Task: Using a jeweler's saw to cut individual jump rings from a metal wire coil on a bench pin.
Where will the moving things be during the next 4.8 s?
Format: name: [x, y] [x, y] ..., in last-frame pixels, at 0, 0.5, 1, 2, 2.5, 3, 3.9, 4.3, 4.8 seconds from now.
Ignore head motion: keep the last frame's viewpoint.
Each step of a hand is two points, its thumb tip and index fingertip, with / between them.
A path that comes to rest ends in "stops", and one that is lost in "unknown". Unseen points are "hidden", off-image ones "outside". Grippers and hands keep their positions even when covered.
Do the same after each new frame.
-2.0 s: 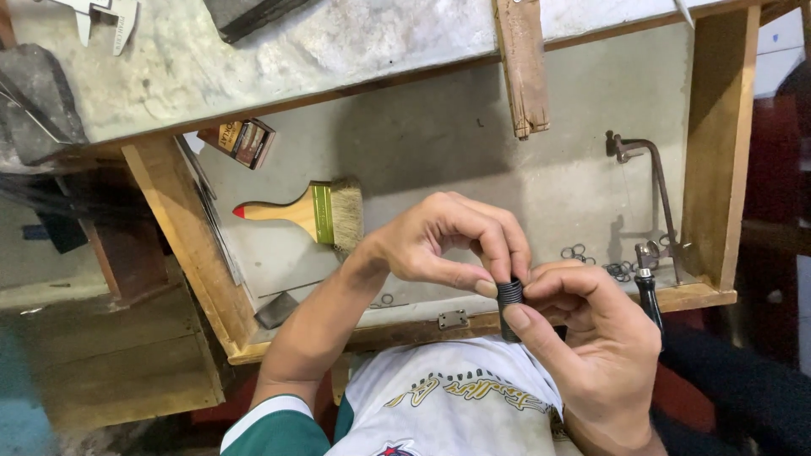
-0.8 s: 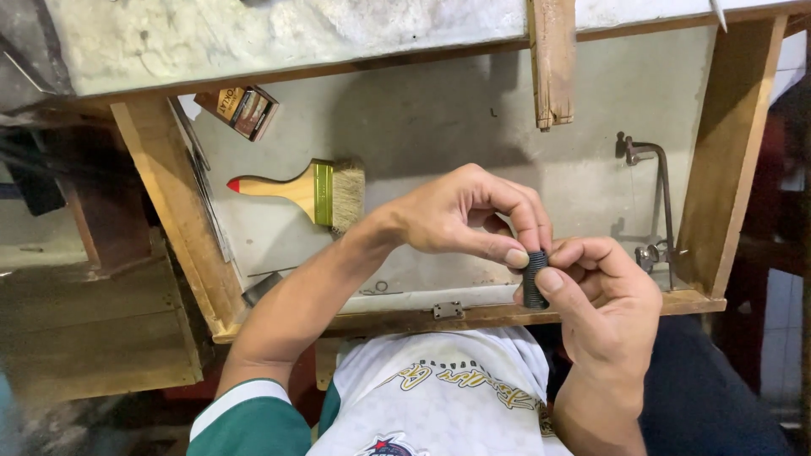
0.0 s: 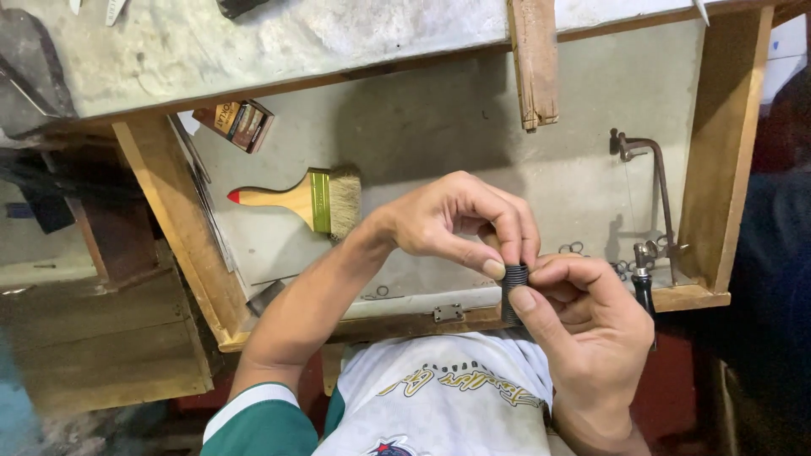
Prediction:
dark wire coil: [514, 294] [515, 272] [517, 268] [518, 261] [510, 257] [518, 242] [518, 190] [514, 170] [515, 141]
jeweler's saw: [654, 231] [654, 231] [654, 231] [654, 231] [654, 231] [654, 231] [650, 234] [700, 232] [690, 133]
dark metal jump ring: hidden hidden hidden [518, 228] [420, 33] [403, 15] stops
left hand: [498, 272]/[508, 270] [502, 259]/[513, 254] [515, 260]/[527, 254] [510, 236]/[518, 226] [416, 40]/[413, 39] [517, 181]/[504, 186] [508, 207]/[530, 185] [510, 182]/[526, 166] [511, 148]/[523, 136]
right hand: [519, 290]/[539, 279] [529, 268]/[540, 260] [523, 264]/[537, 252] [524, 258]/[536, 247] [524, 268]/[536, 247] [539, 241]/[549, 226] [629, 291]/[645, 286] [560, 221]/[586, 223] [516, 161]/[540, 150]

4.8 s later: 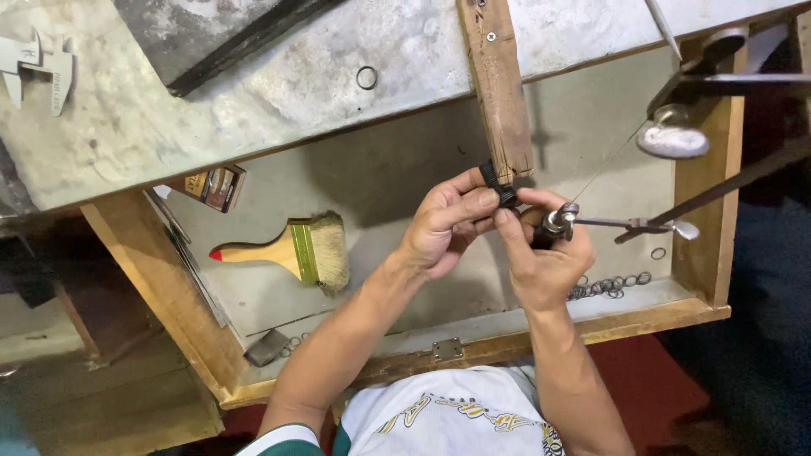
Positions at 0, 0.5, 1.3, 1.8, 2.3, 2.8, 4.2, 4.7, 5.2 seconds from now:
jeweler's saw: [678, 171] [690, 200] [677, 241] [652, 268] [670, 214] [534, 190] [518, 208] [521, 206] [514, 202]
left hand: [494, 195]/[505, 179] [496, 188]/[509, 175] [496, 183]/[510, 175] [493, 178]/[509, 170] [494, 186]/[498, 154] [495, 183]/[504, 160] stops
right hand: [501, 206]/[525, 193] [503, 200]/[529, 189] [500, 196]/[526, 187] [498, 191]/[524, 184] [516, 223]/[544, 193] [539, 240]/[532, 213] [515, 280]/[522, 252] [519, 293]/[522, 266] [516, 287]/[527, 259]

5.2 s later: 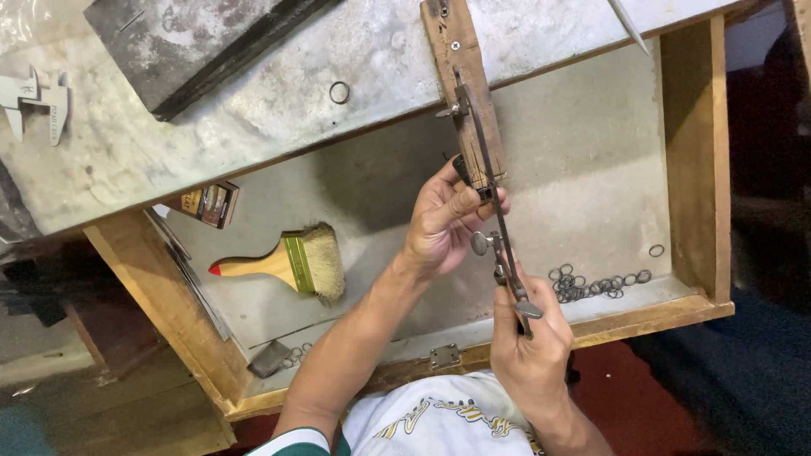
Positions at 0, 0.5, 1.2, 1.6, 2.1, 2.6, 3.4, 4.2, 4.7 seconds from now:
jeweler's saw: [494, 206] [500, 216] [492, 182] [493, 184] [493, 190] [499, 235] [501, 228] [498, 209] [498, 204]
right hand: [499, 291]/[509, 263] [502, 299]/[507, 269] [495, 275]/[500, 246] [494, 275]/[494, 253] [494, 276]/[493, 262] [500, 306]/[507, 274] [500, 306]/[504, 275] [500, 300]/[503, 272] [497, 296]/[498, 278]

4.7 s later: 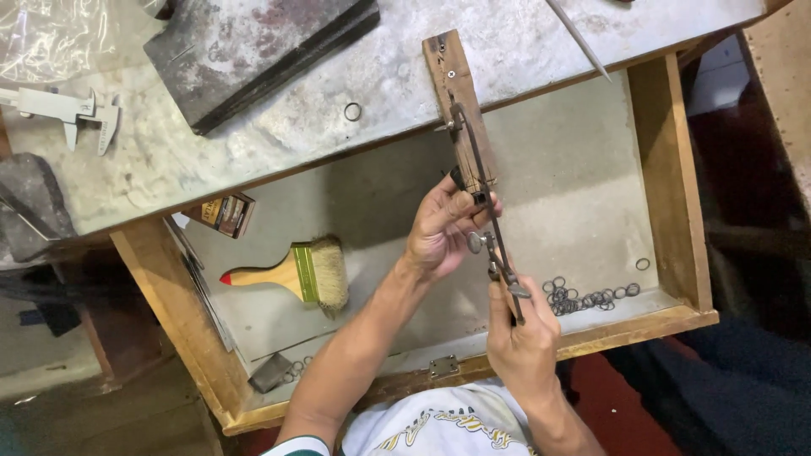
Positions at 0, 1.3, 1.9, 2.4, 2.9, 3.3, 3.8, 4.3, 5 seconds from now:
dark wire coil: [471, 189] [470, 208] stops
jeweler's saw: [492, 210] [500, 287] [516, 287] [625, 271] [639, 278] [626, 249] [656, 245] [632, 246] [613, 280]
dark metal jump ring: [352, 111] [352, 111] [352, 111] [352, 111] [352, 111] [352, 111] [352, 113] [395, 165] [446, 230]
small cut wire piece: hidden [487, 285] [468, 279] [491, 325] [492, 329] [522, 303] hidden hidden hidden
left hand: [471, 198]/[479, 178] [478, 288]/[471, 282] [464, 293]/[460, 281] [484, 337]/[478, 321] [484, 339]/[479, 329] [469, 308]/[471, 270] [379, 145]/[341, 116] [388, 197]/[385, 192] [444, 240]/[439, 227]
right hand: [492, 294]/[493, 279] [494, 332]/[491, 316] [504, 346]/[514, 312] [500, 318]/[510, 315] [501, 318]/[512, 316] [534, 303]/[537, 299] [620, 308]/[650, 294] [598, 307]/[631, 295] [461, 222]/[509, 197]

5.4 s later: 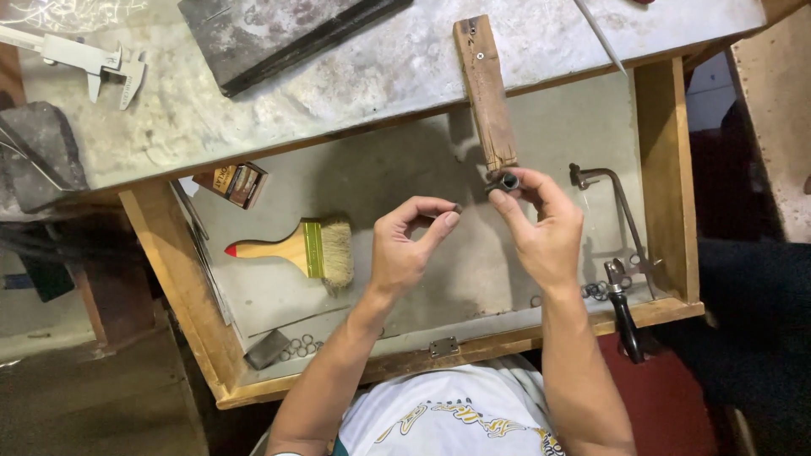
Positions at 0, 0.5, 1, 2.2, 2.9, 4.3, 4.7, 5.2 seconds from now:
dark wire coil: [504, 182] [529, 268] [539, 283] [536, 277] [537, 279] [536, 282] [533, 281] [529, 277]
dark metal jump ring: [457, 208] [500, 258] hidden hidden hidden hidden hidden hidden
left hand: [457, 216]/[454, 205] [496, 268]/[496, 257] [507, 292]/[505, 276] [506, 285]/[507, 273] [506, 285]/[508, 276] [505, 285]/[506, 280] [503, 285]/[503, 278] [500, 282]/[500, 275]
right hand: [491, 194]/[505, 173] [527, 275]/[531, 249] [531, 288]/[533, 264] [530, 284]/[532, 262] [528, 286]/[532, 263] [524, 289]/[530, 266] stops

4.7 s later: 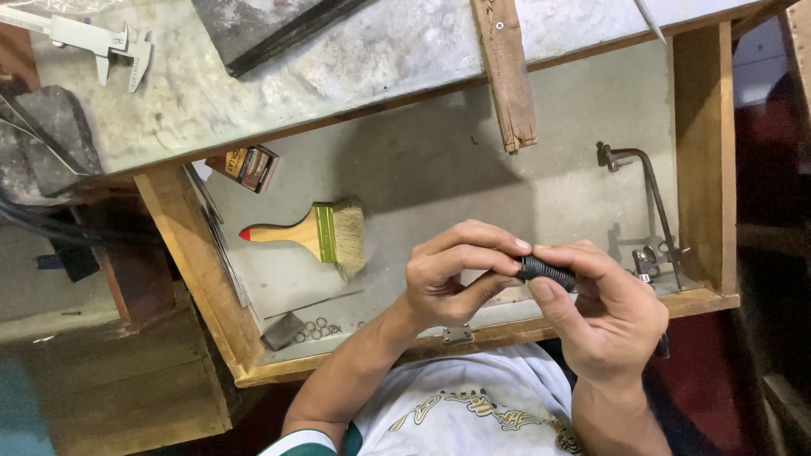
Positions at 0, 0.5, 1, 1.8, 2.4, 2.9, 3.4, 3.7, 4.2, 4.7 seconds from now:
dark wire coil: [546, 274] [543, 270] [540, 273] [515, 244] [523, 256] [529, 264] stops
long thin metal rod: [649, 19] [649, 19] [649, 19] [642, 6] [667, 161] [654, 376] stops
left hand: [515, 275]/[516, 268] [512, 272]/[512, 264] [507, 275]/[509, 267] [488, 247]/[489, 237] [498, 252]/[501, 248] [508, 269]/[514, 265] stops
right hand: [536, 279]/[544, 253] [535, 278]/[545, 252] [532, 279]/[546, 255] [665, 7]/[681, 15] [646, 162]/[650, 157] [547, 282]/[565, 291] stops

